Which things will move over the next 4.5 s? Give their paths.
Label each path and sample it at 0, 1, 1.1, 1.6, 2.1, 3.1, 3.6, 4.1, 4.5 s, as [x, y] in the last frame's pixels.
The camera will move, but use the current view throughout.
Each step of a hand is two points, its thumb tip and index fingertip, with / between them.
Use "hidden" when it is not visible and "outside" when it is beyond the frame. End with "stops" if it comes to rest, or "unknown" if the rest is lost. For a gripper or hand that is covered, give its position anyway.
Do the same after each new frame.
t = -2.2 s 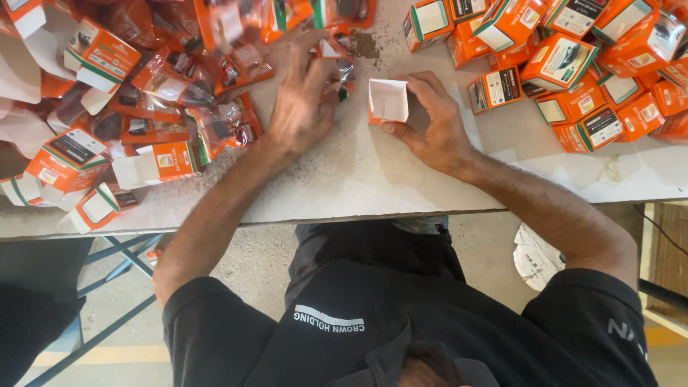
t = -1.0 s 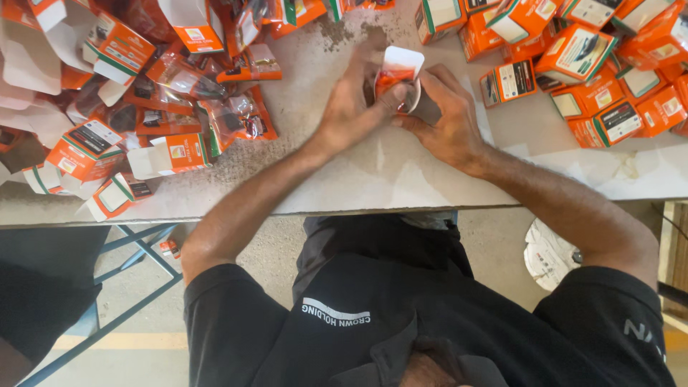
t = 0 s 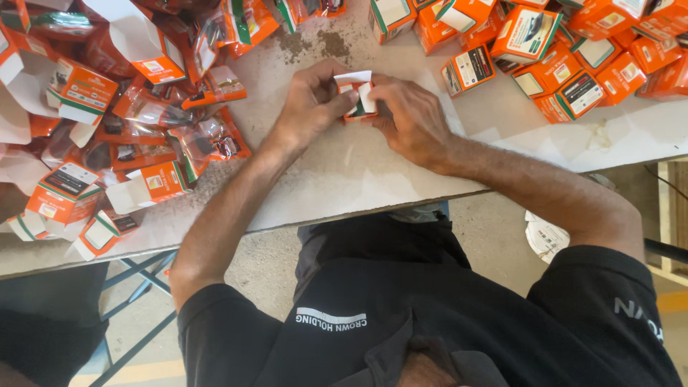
small orange carton: [148, 48] [148, 48] [148, 48] [258, 47] [362, 85] [350, 88] [355, 97] [351, 93] [354, 99]
orange and clear plastic pouch: hidden hidden hidden hidden [346, 23] [348, 91] [358, 99] [347, 97] hidden
left hand: [358, 93]/[355, 80] [360, 131]/[361, 109] [341, 127]/[343, 101] [290, 94]/[279, 85] [338, 33]/[341, 11] [345, 93]/[335, 66] [355, 96]/[349, 83] [344, 107]/[346, 92] [347, 96]/[351, 78]
right hand: [365, 121]/[370, 92] [370, 121]/[373, 81] [375, 106]/[378, 71] [352, 132]/[364, 70] [369, 113]/[372, 70] [362, 125]/[366, 74] [364, 124]/[369, 75] [369, 122]/[356, 86] [367, 122]/[364, 98]

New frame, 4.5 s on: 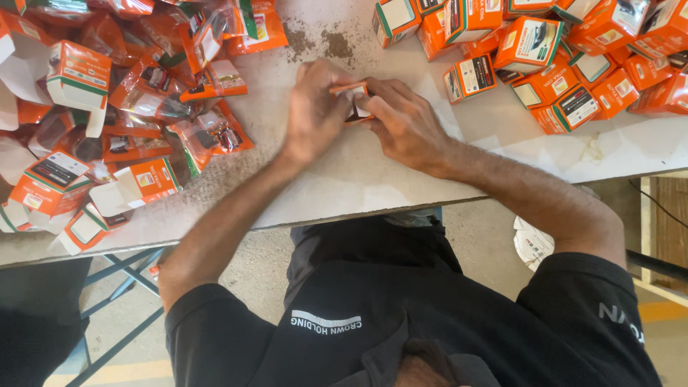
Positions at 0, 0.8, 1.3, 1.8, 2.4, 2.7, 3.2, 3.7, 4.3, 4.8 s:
small orange carton: [354, 102] [364, 107] [473, 4] hidden hidden hidden hidden hidden hidden hidden
small orange carton: hidden hidden hidden hidden [341, 130] [347, 128] [340, 116] [338, 117] [338, 120] [343, 128]
orange and clear plastic pouch: [211, 135] [211, 135] [211, 135] [211, 135] [228, 125] [298, 133] [342, 120] [341, 120] [339, 128] hidden
left hand: [346, 98]/[351, 81] [360, 125]/[355, 115] [278, 96]/[272, 73] [198, 49]/[192, 33] [242, 147]/[244, 107] [294, 149]/[295, 127] [348, 144]/[345, 121] [338, 119]/[317, 89] [324, 115]/[328, 114] [342, 152]/[340, 121]
right hand: [365, 125]/[364, 101] [369, 123]/[374, 92] [427, 62]/[480, 27] [355, 123]/[375, 62] [346, 155]/[340, 106] [351, 155]/[351, 111] [358, 149]/[353, 106] [354, 150]/[355, 100] [356, 148]/[346, 120] [359, 143]/[371, 111]

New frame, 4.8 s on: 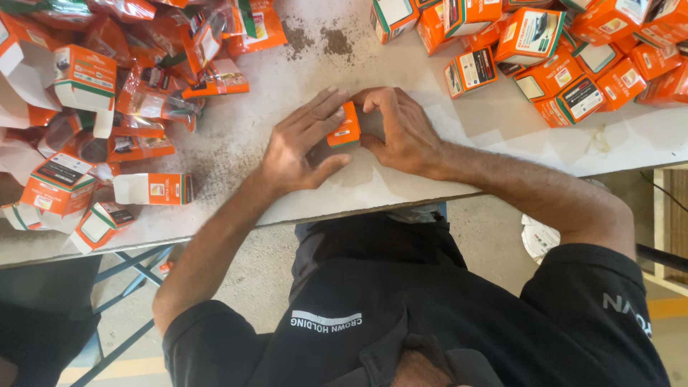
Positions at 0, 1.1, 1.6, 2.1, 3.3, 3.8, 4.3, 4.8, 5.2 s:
small orange carton: hidden hidden hidden [387, 50] [341, 109] [335, 96] [330, 106] [338, 110] [336, 107]
orange and clear plastic pouch: [216, 80] [216, 80] [216, 80] [216, 80] [320, 132] [345, 109] [331, 113] stops
left hand: [342, 149]/[340, 117] [340, 146]/[337, 131] unknown
right hand: [360, 139]/[371, 107] [361, 130]/[348, 103] [358, 121]/[350, 82] [368, 116]/[391, 53] [372, 126]/[351, 86] [368, 129]/[349, 90] [349, 143]/[346, 87] [356, 135]/[353, 86] [356, 135]/[348, 95]

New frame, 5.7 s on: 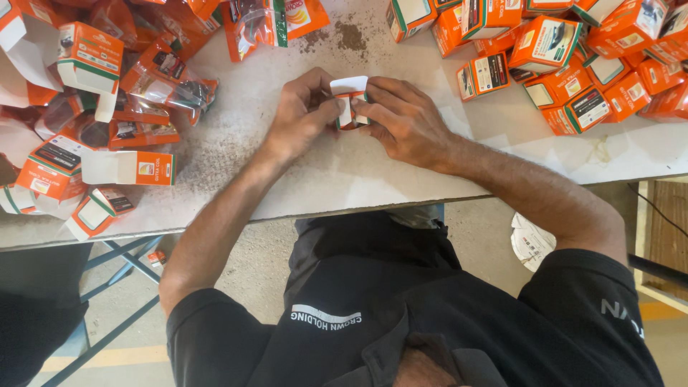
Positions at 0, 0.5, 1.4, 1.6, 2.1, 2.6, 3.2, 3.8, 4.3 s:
small orange carton: [350, 105] [362, 112] [376, 85] hidden hidden hidden hidden hidden hidden
small orange carton: hidden hidden hidden hidden [395, 60] [366, 102] [373, 111] [355, 106] [354, 105]
orange and clear plastic pouch: [301, 15] [301, 15] [301, 15] [301, 15] [301, 15] [326, 81] [378, 110] [364, 115] [357, 107]
left hand: [340, 105]/[341, 100] [352, 127]/[357, 113] [335, 103]/[346, 91] unknown
right hand: [366, 132]/[358, 106] [373, 127]/[377, 100] [390, 98]/[387, 87] [436, 39]/outside [374, 102]/[388, 48] [369, 131]/[374, 80] [368, 138]/[364, 100] [362, 140]/[366, 92] [364, 133]/[366, 93]

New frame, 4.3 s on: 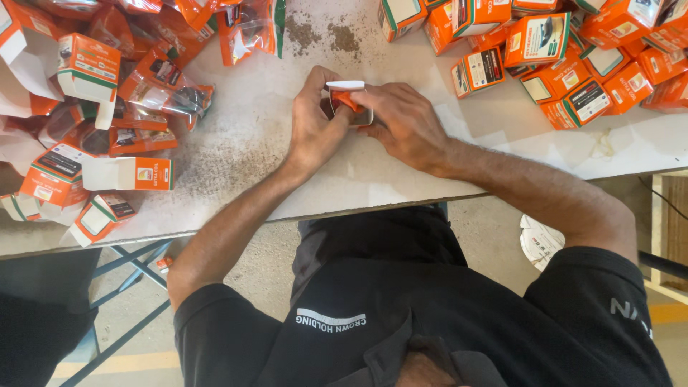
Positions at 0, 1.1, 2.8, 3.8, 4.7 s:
small orange carton: hidden hidden [347, 91] [361, 110] [345, 104]
orange and clear plastic pouch: [251, 31] [251, 31] [251, 31] [359, 112] [347, 107]
left hand: [347, 103]/[345, 89] [354, 122]/[355, 98] [332, 94]/[348, 58] [342, 134]/[338, 128] [346, 99]/[343, 88]
right hand: [361, 133]/[360, 92] [368, 128]/[372, 101] [357, 124]/[380, 50] [367, 125]/[357, 97] [355, 133]/[365, 83]

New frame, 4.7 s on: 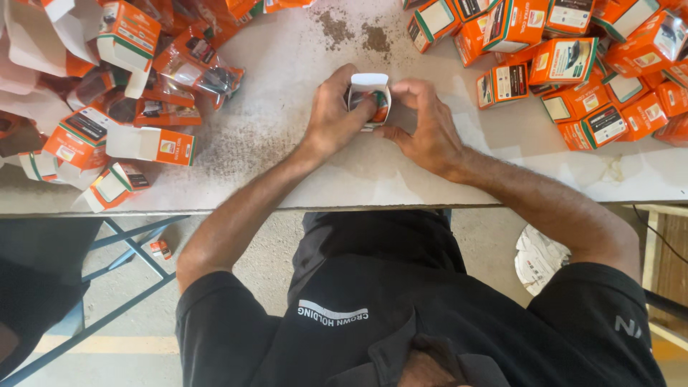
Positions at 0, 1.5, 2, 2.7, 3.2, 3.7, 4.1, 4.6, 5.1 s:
small orange carton: [128, 37] [128, 37] [255, 74] [379, 112] [364, 116] stops
orange and clear plastic pouch: [198, 67] [198, 67] [198, 67] [198, 67] [285, 72] [372, 113] [375, 110] [369, 113] hidden
left hand: [370, 99]/[369, 88] [372, 137]/[361, 129] [232, 55]/[200, 9] [332, 145]/[345, 99] [280, 85]/[287, 64] [369, 136]/[368, 111] [369, 109]/[360, 103] [360, 101]/[360, 99] [356, 106]/[356, 102]
right hand: [375, 133]/[392, 85] [383, 129]/[389, 91] [444, 67]/[501, 8] [392, 128]/[375, 88] [369, 142]/[371, 99] [378, 138]/[375, 93] [372, 140]/[374, 92] [374, 138]/[382, 92] [372, 138]/[374, 111]

